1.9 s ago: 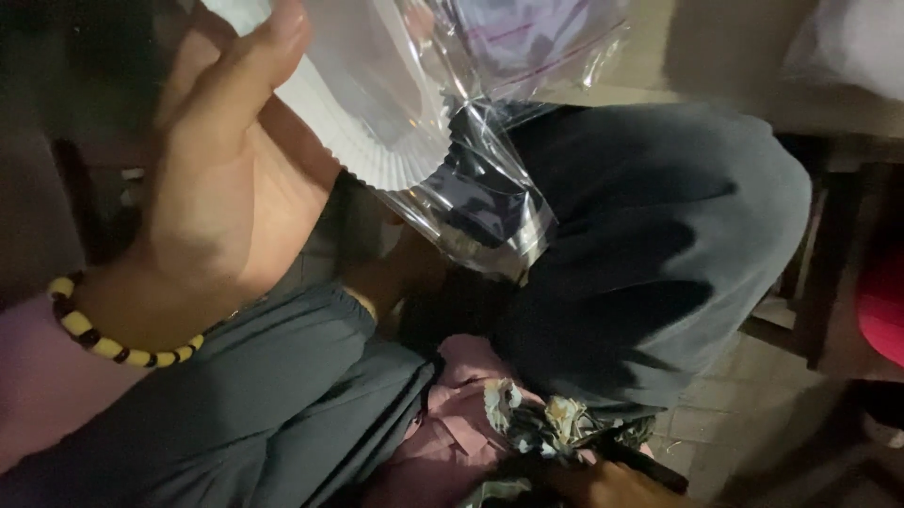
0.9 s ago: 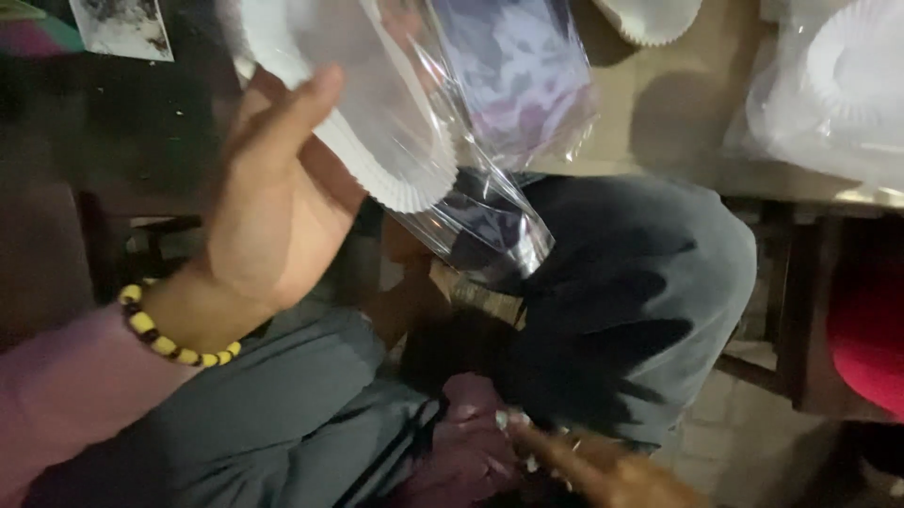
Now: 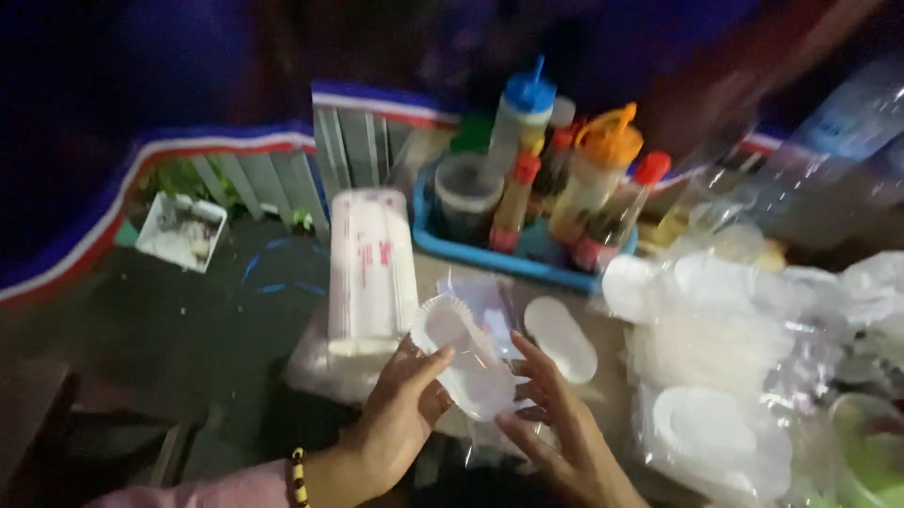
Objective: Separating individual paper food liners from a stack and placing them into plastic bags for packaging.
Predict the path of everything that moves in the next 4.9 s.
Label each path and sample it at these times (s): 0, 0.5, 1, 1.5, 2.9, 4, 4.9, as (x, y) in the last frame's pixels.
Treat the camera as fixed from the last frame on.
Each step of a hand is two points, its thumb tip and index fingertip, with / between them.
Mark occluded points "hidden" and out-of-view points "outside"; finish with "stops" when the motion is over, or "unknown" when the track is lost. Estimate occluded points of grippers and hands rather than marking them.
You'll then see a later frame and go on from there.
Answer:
white paper liner in clear plastic bag: (466, 360) (504, 277) (448, 322) (443, 332) (454, 364) (453, 346) (462, 354)
left hand: (448, 344)/(453, 328) (493, 272)/(474, 226) (418, 317)/(406, 274) (397, 315)/(382, 259) (447, 379)/(413, 299) (452, 395)/(418, 317) (437, 397)/(433, 318)
right hand: (504, 419)/(515, 341) (544, 317)/(569, 261) (512, 334)/(508, 343) (501, 346)/(500, 347) (466, 364)/(466, 377) (466, 362)/(460, 354) (462, 370)/(465, 338)

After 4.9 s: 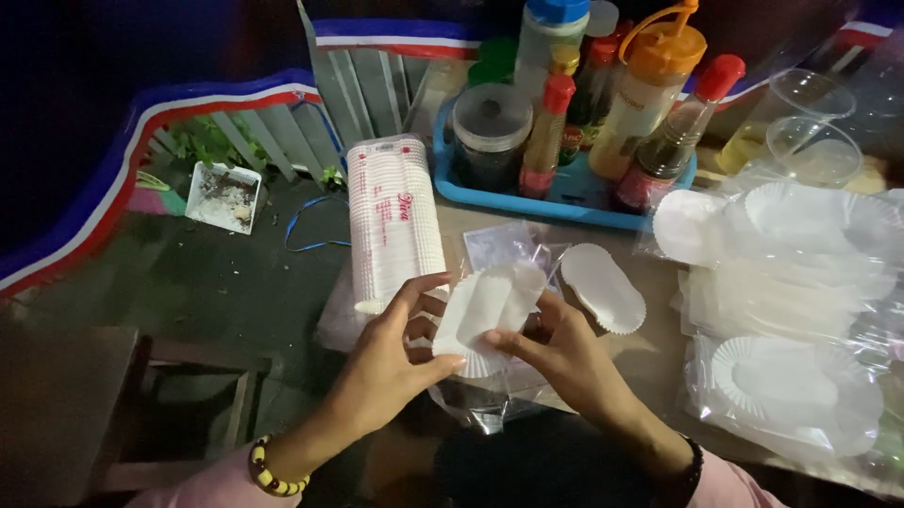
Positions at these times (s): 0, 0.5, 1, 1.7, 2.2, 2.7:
white paper liner in clear plastic bag: (487, 317) (489, 308) (476, 325) (493, 359) (484, 366) (501, 341)
left hand: (462, 364)/(454, 281) (470, 344)/(463, 309) (455, 323)/(452, 292) (490, 377)/(481, 348) (480, 343)/(489, 308) (486, 392)/(483, 334)
right hand: (487, 336)/(491, 299) (480, 353)/(489, 313) (474, 372)/(474, 305) (517, 296)/(516, 313) (514, 301)/(517, 316) (534, 280)/(538, 303)

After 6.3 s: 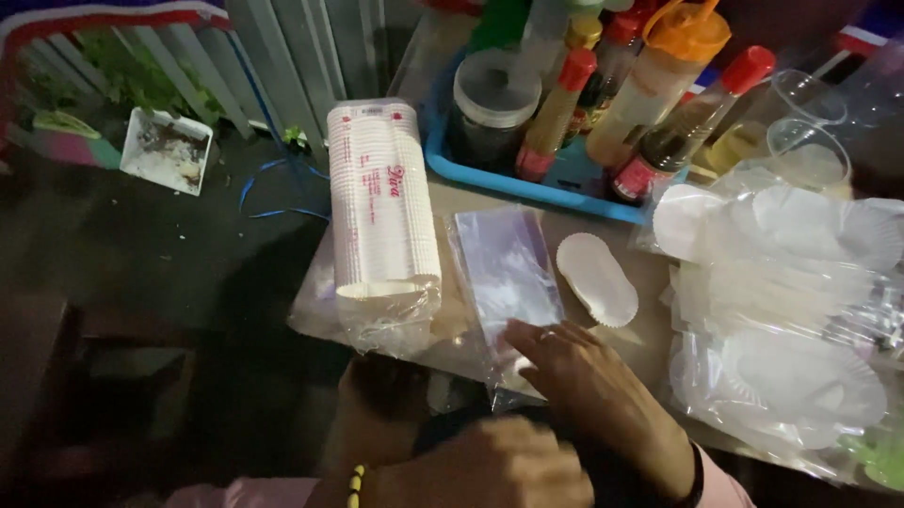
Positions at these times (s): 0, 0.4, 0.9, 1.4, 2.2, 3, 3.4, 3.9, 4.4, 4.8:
clear plastic bag: (506, 282) (506, 282) (494, 336) (487, 329) (292, 341) (491, 401) (524, 398) (521, 399) (514, 399) (514, 390)
left hand: (589, 490)/(548, 485) (488, 407)/(510, 388) (458, 390)/(434, 395) (472, 384)/(441, 385) (275, 384)/(253, 359) (465, 414)/(474, 411) (526, 403)/(521, 373) (486, 413)/(514, 414) (507, 392)/(529, 333) (510, 391)/(545, 344)
right hand: (527, 373)/(503, 336) (558, 343)/(552, 305) (521, 393)/(515, 341) (518, 379)/(501, 346) (567, 349)/(559, 342) (507, 408)/(503, 383) (565, 425)/(538, 414) (562, 381)/(564, 398) (553, 368)/(558, 380) (549, 364)/(541, 360)

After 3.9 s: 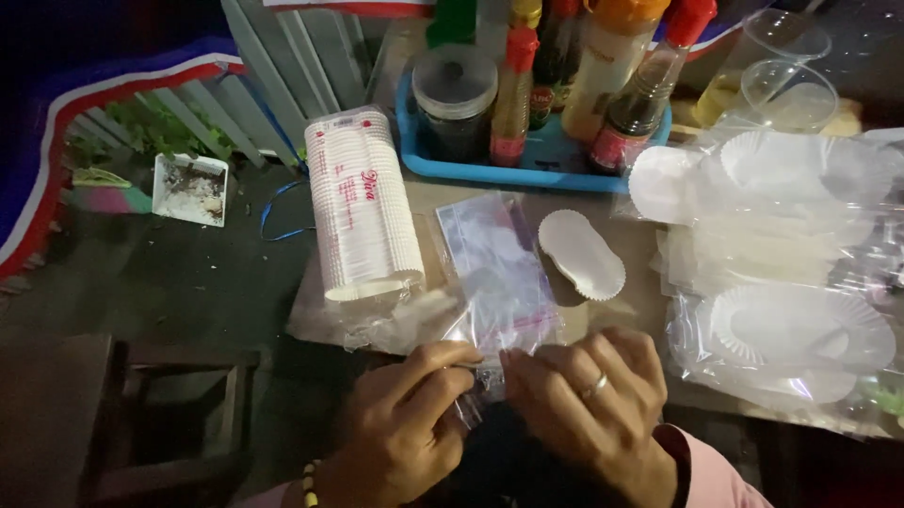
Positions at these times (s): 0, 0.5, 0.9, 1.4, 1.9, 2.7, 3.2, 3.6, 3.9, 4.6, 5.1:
clear plastic bag: (480, 370) (479, 371) (481, 364) (522, 359) (488, 405) (420, 362) (393, 359) (394, 359) (389, 362) (352, 339) (314, 326)
white oval paper liner: (582, 254) (582, 254) (582, 254) (582, 254) (582, 254) (582, 254) (577, 245) (570, 250) (573, 246) (499, 318) (461, 363)
left hand: (443, 385)/(467, 383) (467, 365)/(476, 305) (469, 364)/(495, 314) (495, 401)/(485, 328) (358, 326)/(433, 270) (417, 333)/(410, 270) (362, 318)/(364, 267) (359, 316)/(365, 268) (355, 316)/(358, 267) (305, 310)/(302, 259) (248, 314)/(230, 261)
right hand: (512, 347)/(515, 364) (509, 337)/(513, 347) (510, 334)/(501, 331) (553, 307)/(555, 320) (498, 388)/(487, 375) (455, 417)/(431, 378) (583, 289)/(583, 271) (594, 271)/(595, 279) (588, 273)/(595, 278) (551, 329)/(552, 328) (510, 400)/(501, 399)

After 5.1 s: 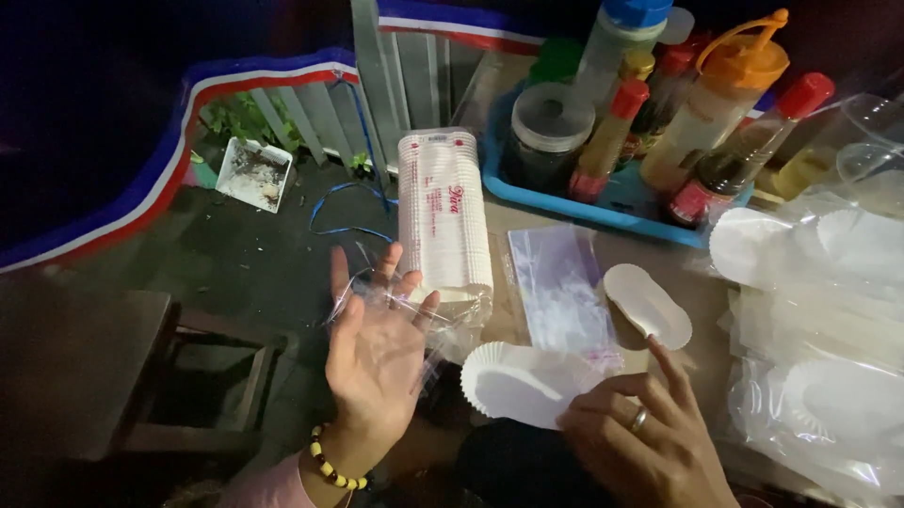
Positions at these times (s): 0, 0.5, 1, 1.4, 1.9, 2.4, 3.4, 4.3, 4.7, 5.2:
clear plastic bag: (395, 322) (398, 319) (398, 315) (395, 316) (414, 330) (436, 336) (458, 350) (478, 357) (475, 357) (492, 358)
white oval paper liner: (530, 384) (532, 383) (522, 394) (520, 394) (515, 388) (511, 394) (499, 377) (520, 390) (516, 386) (537, 387)
left hand: (354, 300)/(341, 250) (382, 322)/(351, 247) (385, 315)/(342, 247) (408, 330)/(348, 253) (443, 348)/(370, 259) (464, 354)/(396, 267) (489, 352)/(448, 274) (499, 372)/(509, 295) (468, 344)/(488, 282) (491, 356)/(533, 309)
right hand: (574, 430)/(569, 426) (565, 430)/(564, 426) (550, 441)/(555, 444) (549, 440)/(559, 440) (549, 436)/(547, 437) (524, 451)/(515, 447) (536, 439)/(562, 407) (560, 422)/(526, 391) (557, 426)/(531, 402) (568, 415)/(542, 383)

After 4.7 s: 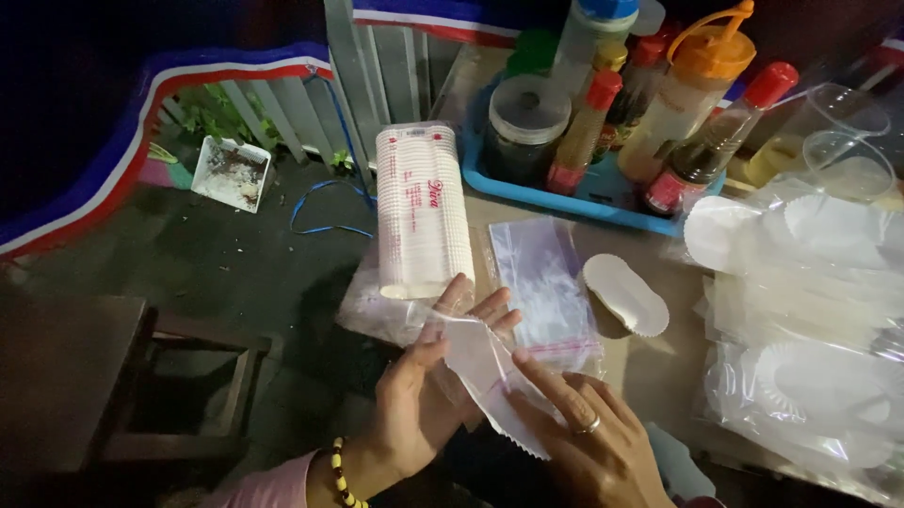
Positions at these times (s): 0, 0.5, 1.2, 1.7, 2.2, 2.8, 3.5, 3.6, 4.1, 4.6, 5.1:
clear plastic bag: (455, 353) (472, 353) (475, 366) (505, 349) (505, 359) (492, 339) (496, 330) (480, 322) (491, 326) (499, 328) (475, 333)
white oval paper liner: (494, 381) (515, 381) (501, 389) (517, 367) (501, 361) (482, 326) (486, 319) (475, 311) (487, 314) (495, 313) (465, 317)
left hand: (447, 340)/(467, 277) (470, 352)/(512, 303) (409, 302)/(420, 251) (486, 366)/(466, 270) (488, 381)/(489, 305) (477, 351)/(459, 295) (487, 358)/(463, 304) (480, 351)/(452, 303) (491, 360)/(465, 304) (507, 372)/(484, 315) (454, 327)/(444, 313)
right hand: (538, 419)/(512, 396) (549, 407)/(522, 376) (529, 423)/(523, 391) (522, 416)/(516, 362) (523, 414)/(516, 348) (507, 426)/(503, 359) (536, 409)/(515, 348) (533, 412)/(510, 356) (550, 406)/(512, 358) (562, 416)/(525, 375) (538, 411)/(513, 348)

